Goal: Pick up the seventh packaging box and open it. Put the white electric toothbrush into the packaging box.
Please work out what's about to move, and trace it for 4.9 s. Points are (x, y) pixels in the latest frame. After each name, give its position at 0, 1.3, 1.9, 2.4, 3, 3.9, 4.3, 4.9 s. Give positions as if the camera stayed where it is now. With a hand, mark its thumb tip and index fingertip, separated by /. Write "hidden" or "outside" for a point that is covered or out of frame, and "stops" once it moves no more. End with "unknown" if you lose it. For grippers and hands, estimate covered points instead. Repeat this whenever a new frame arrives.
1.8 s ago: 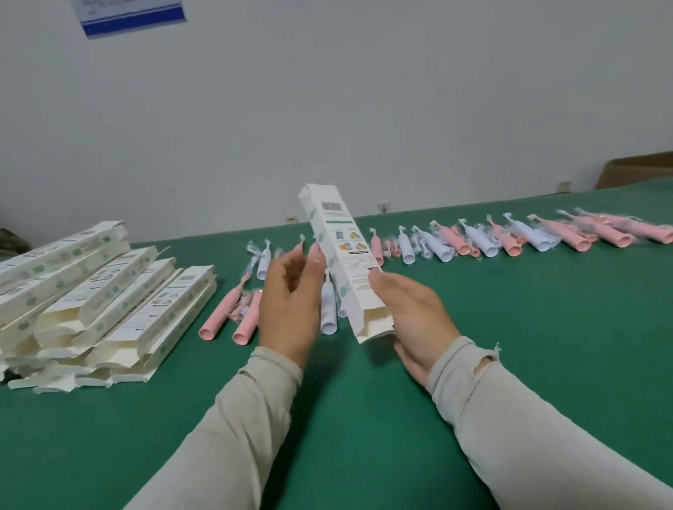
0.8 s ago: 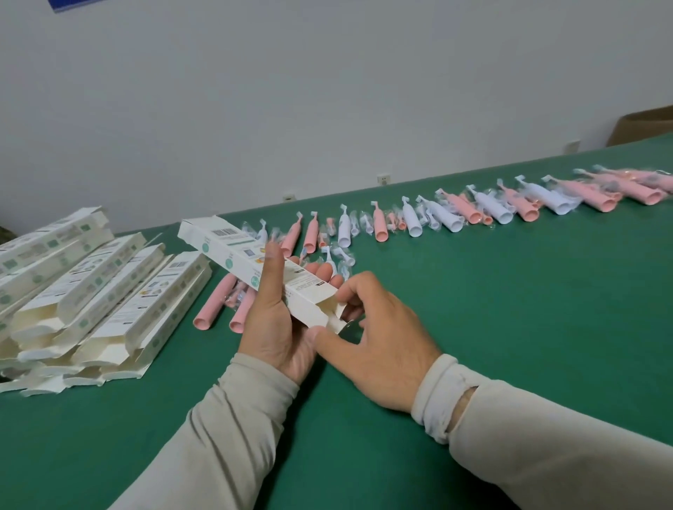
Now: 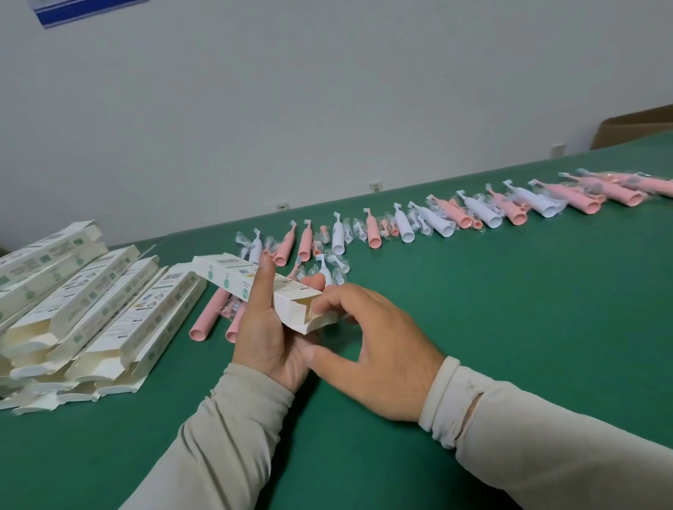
white Wisdent packaging box: (265, 289) (325, 276) (336, 288) (260, 238) (274, 237) (317, 261) (349, 282) (328, 266)
white electric toothbrush: (326, 274) (326, 274) (326, 274) (326, 274) (344, 317) (429, 237) (461, 245) (427, 223)
wrapped white brush head: (338, 263) hidden hidden hidden (387, 259) hidden hidden (481, 274)
left hand: (269, 254)/(317, 271) (303, 310)/(285, 264) (320, 323)/(310, 272) (256, 280)/(227, 256) (266, 280)/(238, 255) (300, 297)/(281, 266) (318, 317)/(308, 268) (319, 303)/(299, 267)
right hand: (308, 344)/(313, 315) (420, 238)/(403, 233) (404, 279)/(373, 233) (352, 291)/(313, 279) (356, 322)/(344, 313) (446, 247)/(423, 230) (438, 256)/(426, 252) (473, 200)/(483, 161)

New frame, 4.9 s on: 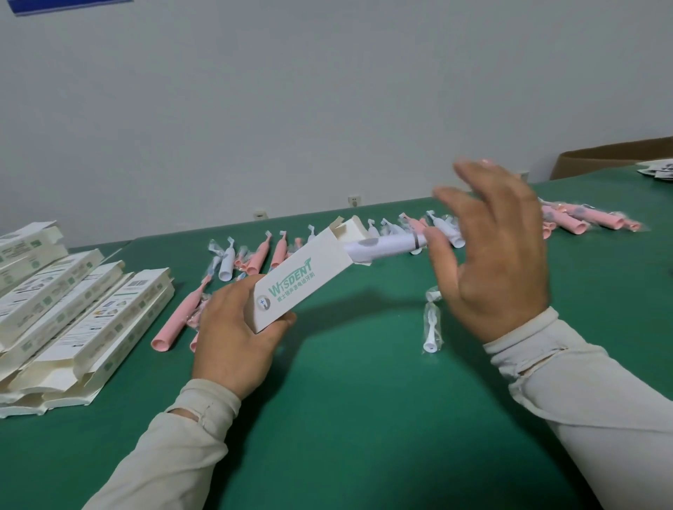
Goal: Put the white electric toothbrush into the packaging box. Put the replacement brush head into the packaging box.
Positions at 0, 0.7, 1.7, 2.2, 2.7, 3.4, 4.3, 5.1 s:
white Wisdent packaging box: (300, 279) (302, 286) (321, 292) (330, 296) (330, 299) (328, 293) (324, 293) (341, 305)
white electric toothbrush: (387, 246) (395, 256) (379, 281) (393, 289) (394, 292) hidden hidden hidden
wrapped white brush head: (432, 328) (432, 328) (432, 328) (432, 328) (432, 328) (432, 328) (425, 321) (412, 270)
left hand: (289, 315)/(271, 279) (281, 319)/(267, 283) (298, 327)/(285, 281) (307, 333)/(293, 285) (314, 334)/(294, 295) (311, 330)/(294, 293) (305, 327)/(285, 296) (323, 337)/(307, 297)
right hand: (434, 224)/(443, 190) (448, 233)/(447, 228) (443, 258)/(436, 262) (393, 288)/(385, 284) (390, 291)/(386, 287) (407, 284)/(388, 280) (422, 327)/(415, 318) (397, 265)/(410, 276)

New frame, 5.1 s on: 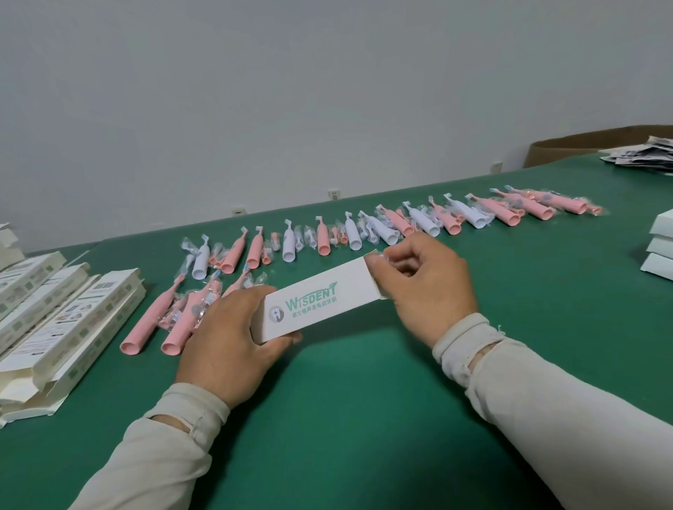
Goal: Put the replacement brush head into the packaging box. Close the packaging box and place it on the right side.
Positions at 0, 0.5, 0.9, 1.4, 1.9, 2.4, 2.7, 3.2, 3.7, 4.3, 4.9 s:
white Wisdent packaging box: (316, 298) (300, 286) (299, 289) (300, 290) (309, 299) (313, 299) (308, 292) (309, 299) (312, 295) (331, 277) (590, 186)
wrapped white brush head: (422, 277) (422, 277) (414, 288) (369, 262) (363, 267) hidden hidden hidden hidden hidden hidden
left hand: (297, 331)/(280, 292) (281, 322)/(261, 291) (281, 324)/(258, 294) (279, 323)/(254, 293) (289, 330)/(269, 296) (295, 332)/(274, 292) (290, 330)/(272, 293) (296, 334)/(276, 295) (295, 328)/(274, 290) (322, 328)/(307, 293) (375, 319)/(379, 289)
right hand: (368, 255)/(382, 266) (440, 235)/(433, 246) (424, 287)/(419, 292) (381, 257)/(382, 263) (364, 269)/(366, 270) (362, 289)/(354, 263) (391, 290)/(369, 224) (366, 275)/(348, 261) (365, 263)/(371, 265) (372, 262)/(381, 206) (559, 236)/(541, 204)

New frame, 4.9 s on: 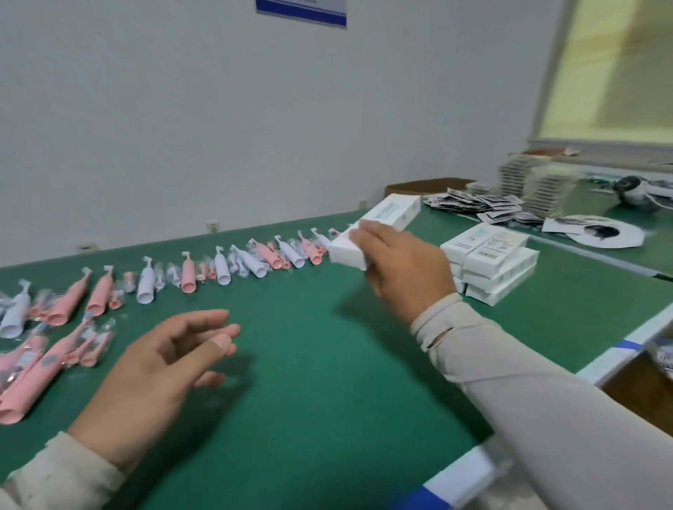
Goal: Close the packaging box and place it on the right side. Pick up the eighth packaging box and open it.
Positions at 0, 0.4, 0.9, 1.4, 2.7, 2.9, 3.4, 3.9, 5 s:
white Wisdent packaging box: (376, 228) (463, 231) (480, 219) hidden hidden hidden hidden hidden hidden
white Wisdent packaging box: outside outside outside outside outside (21, 275) (166, 304) (0, 355) (4, 341)
left hand: (222, 348)/(230, 320) (264, 346)/(258, 338) (261, 346)/(260, 340) (91, 377)/(91, 376) outside (9, 304)/(52, 288) (126, 322)/(137, 311) outside/(72, 318) (22, 306)/(101, 311)
right hand: (371, 263)/(358, 240) (453, 250)/(453, 229) (410, 240)/(422, 222) (131, 364)/(123, 366) (117, 360)/(112, 366) (131, 329)/(124, 340) (155, 318)/(145, 314) (121, 348)/(125, 359) (102, 376)/(107, 357)

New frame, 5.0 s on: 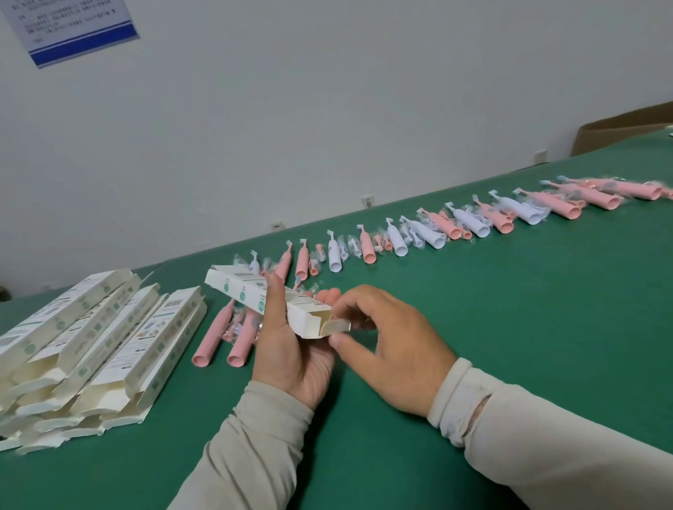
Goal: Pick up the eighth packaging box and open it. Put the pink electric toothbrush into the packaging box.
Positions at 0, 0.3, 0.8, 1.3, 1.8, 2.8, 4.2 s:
white Wisdent packaging box: (270, 300) (277, 294) (290, 281) (347, 277) (346, 295) (211, 268) (330, 291)
pink electric toothbrush: (273, 328) (273, 328) (273, 328) hidden hidden (261, 337) (424, 303)
left hand: (272, 272)/(315, 278) (278, 270)/(312, 276) (300, 275)/(339, 288) (328, 324)/(305, 291) (337, 341)/(315, 311) (224, 314)/(192, 303) (301, 329)/(282, 289)
right hand: (332, 337)/(334, 320) (335, 327)/(328, 316) (339, 327)/(354, 325) (394, 265)/(392, 265) (402, 264)/(387, 243) (270, 345)/(240, 351) (426, 304)/(412, 296)

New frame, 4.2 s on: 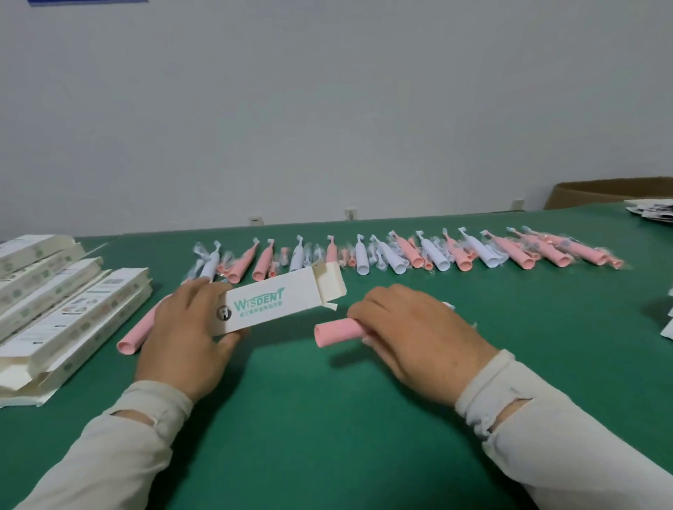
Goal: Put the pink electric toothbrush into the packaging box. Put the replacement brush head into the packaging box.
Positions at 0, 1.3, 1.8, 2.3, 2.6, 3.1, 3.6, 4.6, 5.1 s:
white Wisdent packaging box: (271, 300) (284, 305) (296, 310) (302, 318) (307, 321) (309, 318) (311, 318) (321, 324) (313, 318)
pink electric toothbrush: (360, 328) (356, 291) (355, 299) (361, 316) hidden hidden hidden hidden hidden
wrapped pink brush head: hidden hidden hidden hidden hidden (432, 339) (420, 288) (390, 309) hidden
wrapped pink brush head: hidden hidden hidden hidden (468, 344) (468, 344) (468, 344) (434, 348) (422, 349)
left hand: (238, 333)/(227, 288) (252, 333)/(243, 290) (262, 341)/(255, 296) (271, 349)/(265, 300) (281, 352)/(277, 306) (280, 350)/(274, 306) (282, 349)/(275, 303) (293, 353)/(285, 306) (285, 349)/(275, 306)
right hand: (363, 329)/(353, 319) (409, 283)/(401, 272) (397, 294)/(385, 285) (370, 315)/(367, 314) (366, 325)/(349, 330) (458, 322)/(471, 316) (442, 273)/(448, 277) (409, 299)/(405, 292) (418, 330)/(434, 339)

